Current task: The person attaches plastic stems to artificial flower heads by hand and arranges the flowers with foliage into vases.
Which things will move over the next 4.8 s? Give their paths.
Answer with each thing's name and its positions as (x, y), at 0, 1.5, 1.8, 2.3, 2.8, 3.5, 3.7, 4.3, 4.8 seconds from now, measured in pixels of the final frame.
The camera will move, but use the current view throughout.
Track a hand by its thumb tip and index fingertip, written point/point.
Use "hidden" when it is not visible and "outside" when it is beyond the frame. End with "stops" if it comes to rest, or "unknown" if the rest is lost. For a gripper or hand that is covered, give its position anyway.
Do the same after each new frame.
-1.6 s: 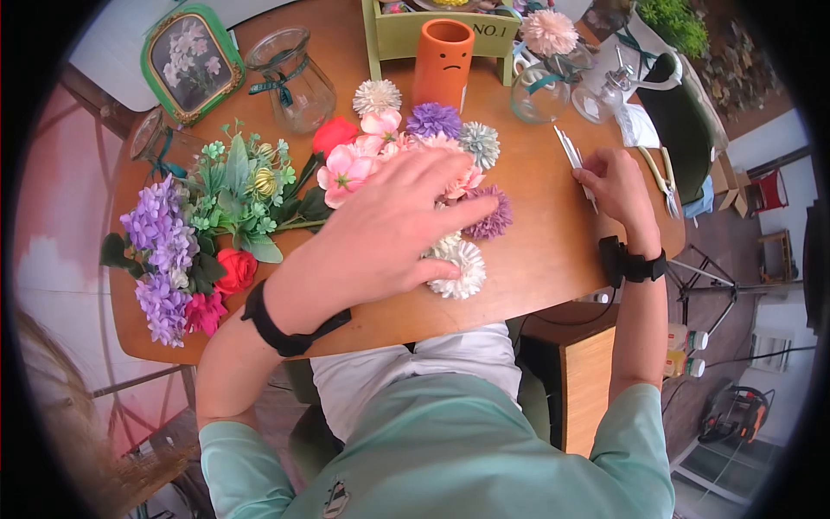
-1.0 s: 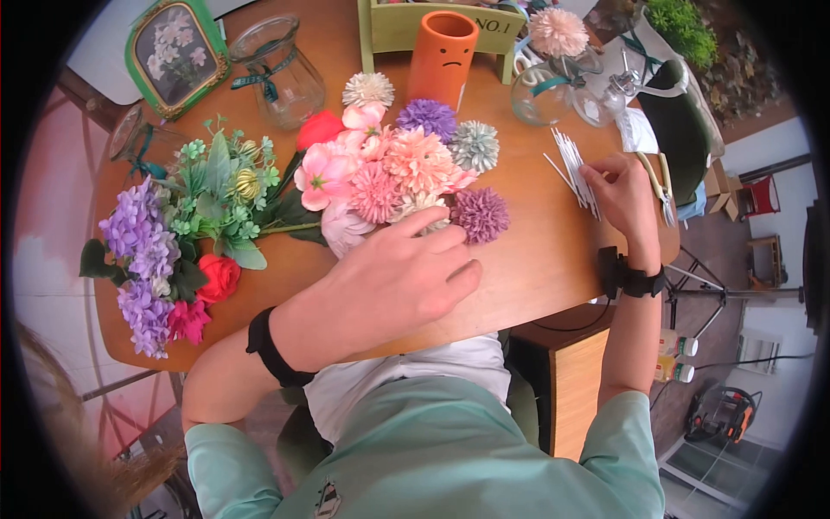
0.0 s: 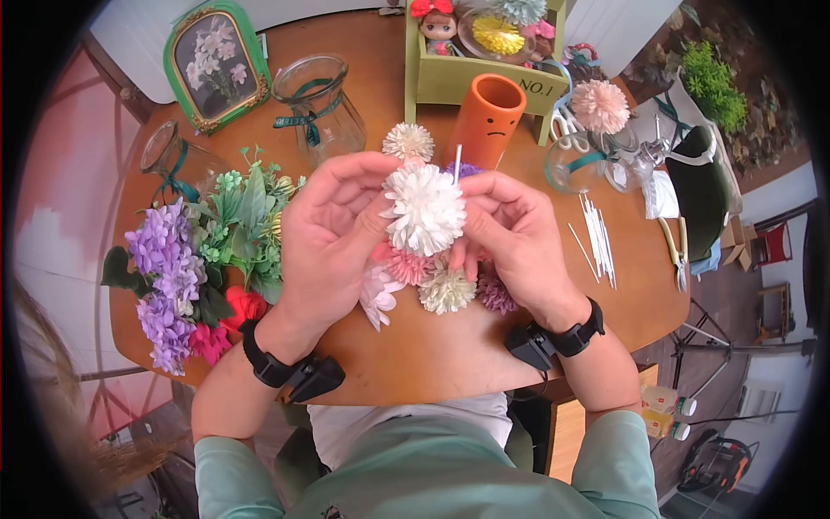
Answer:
white pompom flower head: (423, 208) (392, 170) (394, 172) (396, 176) (407, 185) (399, 190) stops
white plastic stem: (458, 166) (428, 211) (428, 217) (426, 215) (432, 214) (466, 209) (465, 206) (463, 212) (461, 215)
left hand: (395, 203)/(394, 165) (379, 180)/(395, 156) (385, 184)/(399, 155) (379, 191)/(391, 154) (395, 211)/(403, 162) (398, 202)/(395, 163) (398, 205)/(395, 165) (395, 202)/(390, 163) (390, 207)/(387, 162)
right hand: (452, 205)/(440, 199) (438, 226)/(432, 221) (440, 233)/(434, 227) (437, 230)/(431, 228) (437, 226)/(431, 228) (449, 215)/(439, 196) (452, 213)/(442, 194) (449, 214)/(442, 198) (446, 218)/(441, 204)

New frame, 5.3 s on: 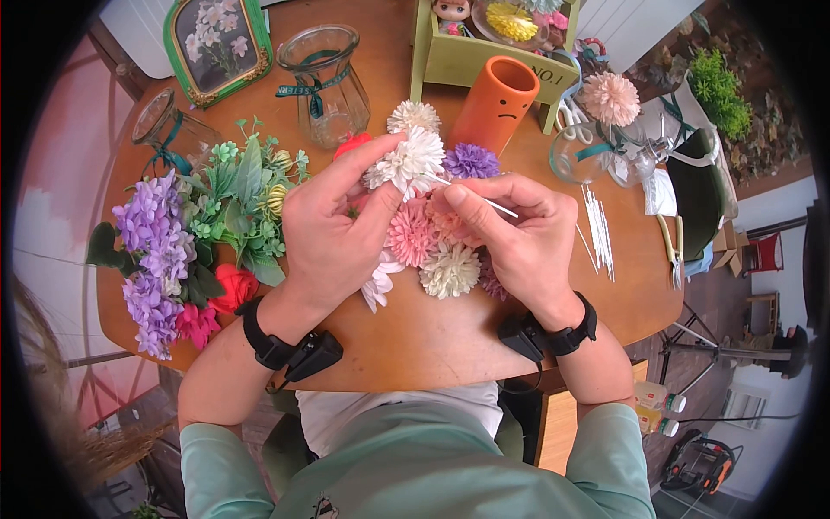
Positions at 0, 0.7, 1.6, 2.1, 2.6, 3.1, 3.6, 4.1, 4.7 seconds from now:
white pompom flower head: (407, 162) (413, 162) (562, 213) (561, 204) stops
mauve pompom flower head: (490, 276) (490, 276) (490, 276) (511, 268) (534, 263) (534, 263) (491, 271) (413, 175) (429, 195)
white plastic stem: (475, 196) (501, 213) (572, 254) (574, 247) stops
white plastic stem: hidden hidden hidden hidden (581, 163) (537, 271) (504, 246) (463, 216) (454, 222)
left hand: (393, 187)/(397, 140) (388, 193)/(400, 137) (435, 226)/(458, 180) (461, 319)/(506, 279) (470, 314)/(499, 265) (464, 310)/(480, 281) (465, 300)/(502, 243) (429, 195)/(417, 145) (431, 221)/(419, 175)
right hand: (453, 194)/(448, 184) (454, 194)/(448, 185) (576, 232)/(574, 236) (589, 233)/(591, 230) (587, 179)/(583, 180) (547, 270)/(546, 263) (499, 243)/(494, 243) (476, 237)/(470, 229) (468, 235)/(467, 235)

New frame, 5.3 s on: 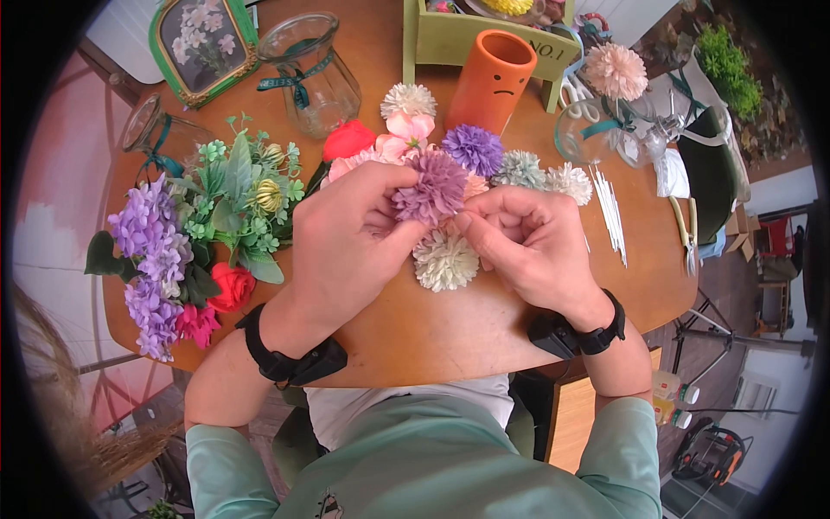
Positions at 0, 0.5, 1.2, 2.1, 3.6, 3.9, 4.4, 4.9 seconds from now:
mauve pompom flower head: (431, 187) (438, 191) (451, 191) (563, 168) hidden (556, 213) stops
gray-blue pompom flower head: (517, 171) (517, 171) (517, 171) (517, 171) (469, 248) (458, 227) (453, 224) (419, 181)
white plastic stem: (460, 213) hidden hidden hidden hidden (583, 249) stops
left hand: (416, 215)/(410, 177) (420, 222)/(426, 191) (414, 214)/(424, 184) (435, 214)/(444, 166) (434, 251)/(475, 224) (423, 236)/(462, 201) (429, 237)/(459, 195) (431, 206)/(425, 139)
right hand: (464, 224)/(463, 232) (460, 220)/(457, 218) (473, 220)/(468, 222) (585, 193)/(583, 185) (489, 267)/(495, 234) (612, 203)/(625, 202) (623, 211)/(629, 214) (612, 213)/(609, 206)

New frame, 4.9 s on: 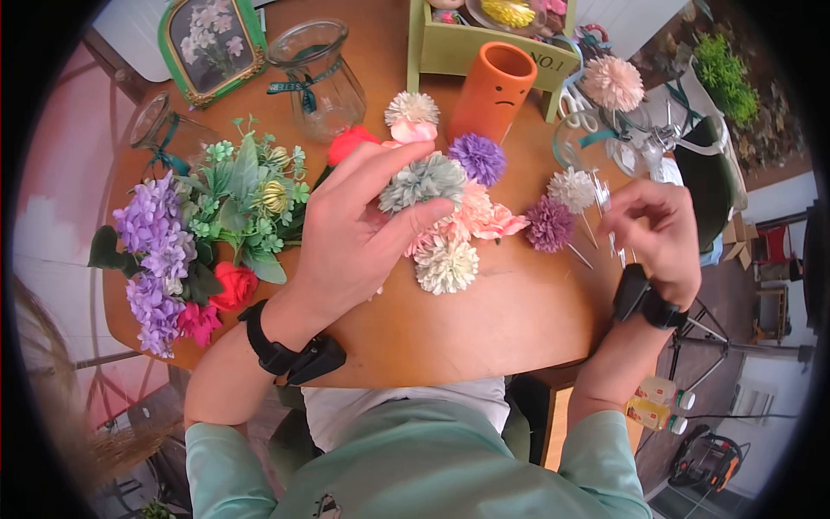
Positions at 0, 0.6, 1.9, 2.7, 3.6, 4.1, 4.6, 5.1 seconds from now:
gray-blue pompom flower head: (423, 186) (427, 184) (428, 182) (437, 198) (471, 193) (579, 186) stops
white plastic stem: (604, 201) (455, 207) (454, 214) (462, 228) hidden hidden (582, 235) (582, 235)
left hand: (433, 211)/(429, 146) (431, 206)/(417, 166) (413, 206)/(410, 176) (414, 226)/(431, 203) (435, 234)/(460, 191) (455, 265)/(488, 229) (476, 301)/(495, 241) (440, 234)/(450, 206)
right hand: (607, 220)/(604, 213) (473, 227)/(468, 219) (474, 233)/(469, 233) (474, 239)/(470, 229) (500, 219)/(490, 214) (598, 212)/(594, 214) (625, 190)/(623, 189) (627, 214)/(633, 211)

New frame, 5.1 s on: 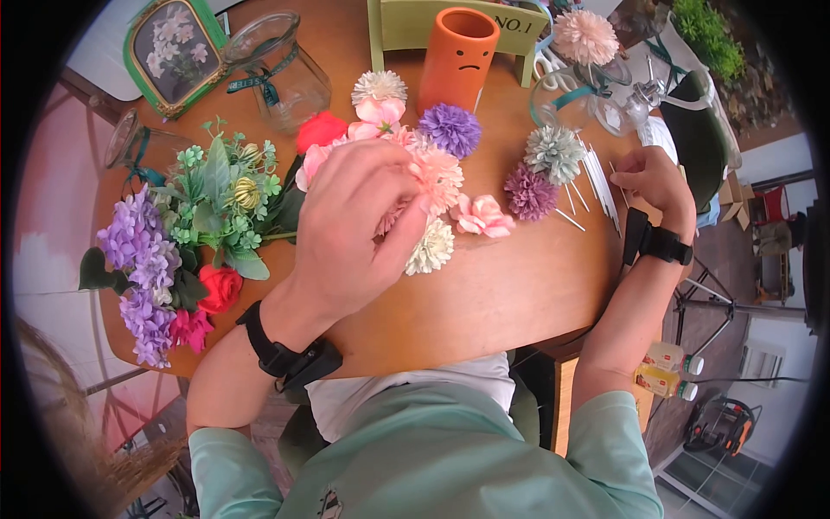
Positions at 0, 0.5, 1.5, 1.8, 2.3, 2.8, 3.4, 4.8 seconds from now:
peach pompom flower head: (436, 178) (429, 187) (414, 147) (414, 148) (418, 153) (433, 157) (420, 161) (557, 154)
left hand: (411, 209)/(418, 179) (392, 198)/(403, 181) (368, 181)/(391, 155) (365, 184)/(390, 161) (373, 187)/(393, 171) (394, 203)/(411, 178) (387, 197)/(391, 154) (428, 276)/(460, 227)
right hand: (617, 174)/(623, 171) (619, 173)/(623, 180) (459, 192)/(447, 178) (463, 188)/(454, 174) (459, 190)/(453, 179) (452, 193)/(448, 192) (447, 189)/(441, 179) (577, 170)/(578, 160)

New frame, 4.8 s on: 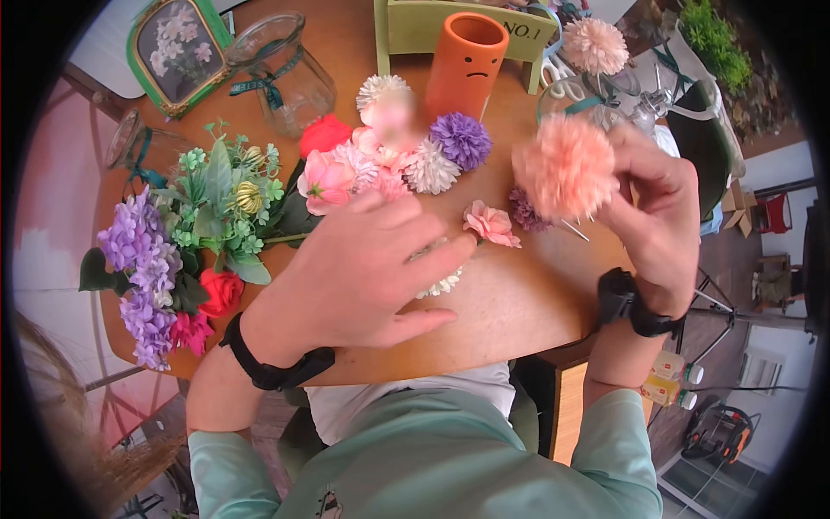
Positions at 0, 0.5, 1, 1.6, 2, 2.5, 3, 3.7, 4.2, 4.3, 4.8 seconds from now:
peach pompom flower head: (565, 167) (546, 247) (537, 235) (504, 193) (505, 196) (505, 196) (505, 196) hidden hidden hidden hidden
violet pompom flower head: (459, 140) (459, 140) (459, 140) (468, 156) (449, 135) (455, 151) (405, 153) (382, 153) (381, 167) stops
small pink rose head: (492, 224) (492, 224) (454, 216) (443, 222) stops
white plastic stem: hidden hidden hidden hidden hidden hidden (625, 176) (462, 138) (436, 189) (437, 191) (446, 163)
left hand: (431, 287)/(465, 238) (433, 282)/(446, 242) (450, 279)/(466, 227) (446, 166)/(456, 142) (424, 152)/(428, 131) (428, 166)/(436, 141) (372, 184)/(373, 152) (342, 157)/(358, 125) (346, 165)/(346, 133) (363, 172)/(364, 134) (376, 194)/(366, 144)
right hand: (585, 183)/(586, 172) (569, 262)/(577, 242) (565, 245)/(566, 231) (530, 202)/(532, 194) (615, 177)/(630, 176) (608, 190)/(616, 193) (633, 142)/(628, 145) (472, 160)/(449, 139) (446, 207)/(424, 189) (447, 207)/(425, 189) (462, 181)/(436, 155)

